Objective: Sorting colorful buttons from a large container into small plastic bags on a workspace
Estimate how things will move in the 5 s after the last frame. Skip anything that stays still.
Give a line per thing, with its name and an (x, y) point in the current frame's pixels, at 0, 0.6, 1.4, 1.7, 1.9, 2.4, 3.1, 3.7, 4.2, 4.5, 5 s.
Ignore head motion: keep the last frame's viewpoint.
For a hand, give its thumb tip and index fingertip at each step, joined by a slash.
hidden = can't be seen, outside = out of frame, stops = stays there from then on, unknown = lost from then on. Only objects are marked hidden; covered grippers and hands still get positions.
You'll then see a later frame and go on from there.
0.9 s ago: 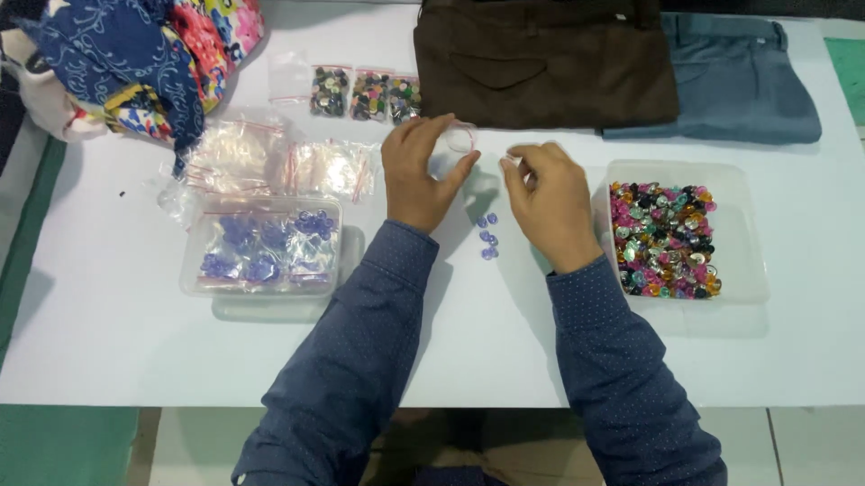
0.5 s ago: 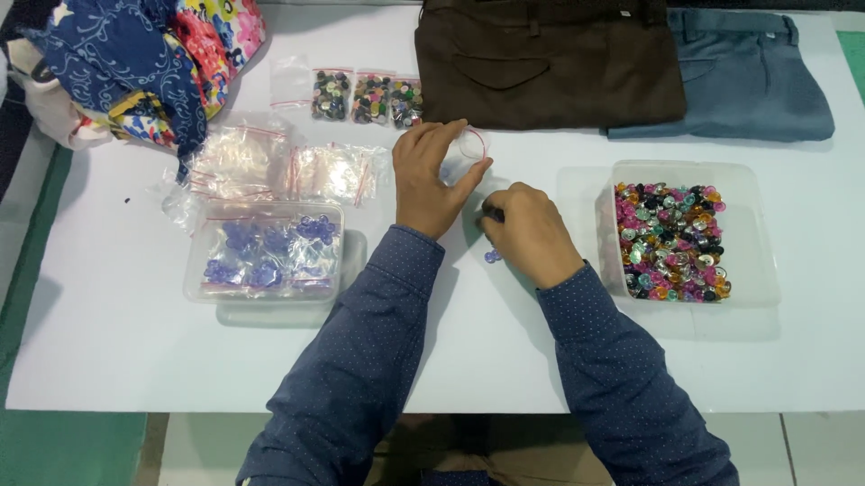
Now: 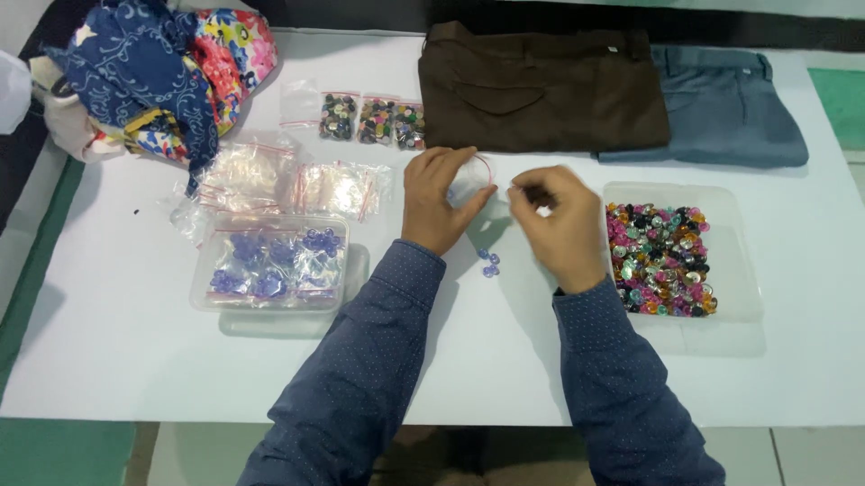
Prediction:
small clear zip bag: (469, 180) (467, 163) (480, 187) (468, 178) (471, 182) (476, 186) (488, 201) (494, 197) (496, 205) (498, 212) (489, 205)
pair of blue buttons: (488, 257) (488, 257) (516, 177) hidden hidden hidden hidden hidden hidden hidden hidden
pair of blue buttons: (491, 271) (491, 271) (491, 271) (491, 271) (491, 271) (495, 240) (504, 185) hidden hidden hidden hidden
left hand: (493, 189)/(475, 150) (487, 176)/(461, 142) (505, 199)/(488, 158) (492, 186)/(470, 150) (493, 190)/(474, 155) (499, 193)/(480, 159) (519, 212)/(503, 170) (511, 207)/(502, 167) (488, 193)/(490, 173) (492, 190)/(495, 179) (476, 202)/(470, 207)
right hand: (512, 192)/(515, 181) (508, 198)/(511, 192) (512, 184)/(515, 171) (554, 191)/(552, 172) (561, 221)/(559, 209) (496, 281)/(475, 272) (518, 188)/(503, 177) (526, 206)/(516, 152) (498, 205)/(497, 203) (500, 203)/(494, 207) (503, 212)/(503, 208)

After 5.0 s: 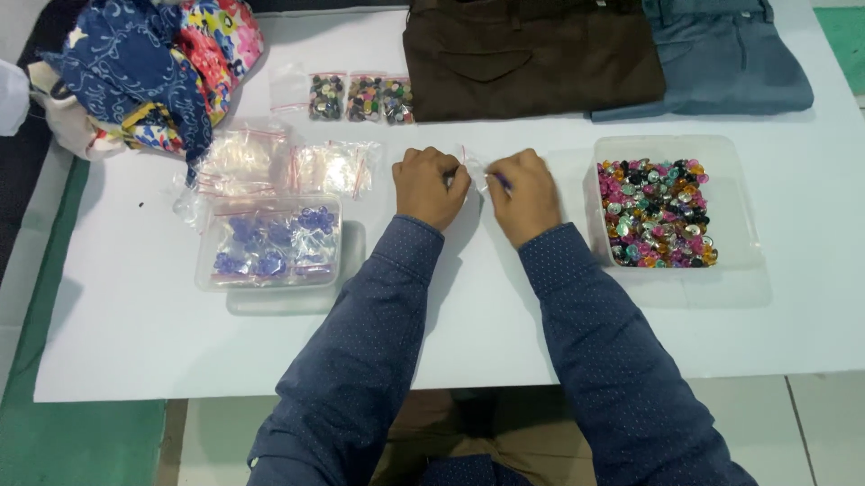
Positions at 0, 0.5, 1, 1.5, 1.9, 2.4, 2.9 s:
small clear zip bag: (477, 173) (477, 169) (488, 175) (430, 191) (307, 237) (306, 238) (306, 264)
left hand: (464, 170)/(459, 176) (458, 176)/(460, 170) (463, 175)/(473, 164) (405, 224)/(385, 186) (279, 233)/(268, 201) (296, 218)/(303, 201) (306, 256)/(299, 259)
right hand: (491, 178)/(491, 174) (492, 177)/(489, 174) (482, 191)/(496, 170) (451, 192)/(455, 173) (327, 252)/(331, 235) (298, 278)/(306, 252) (307, 293)/(311, 257)

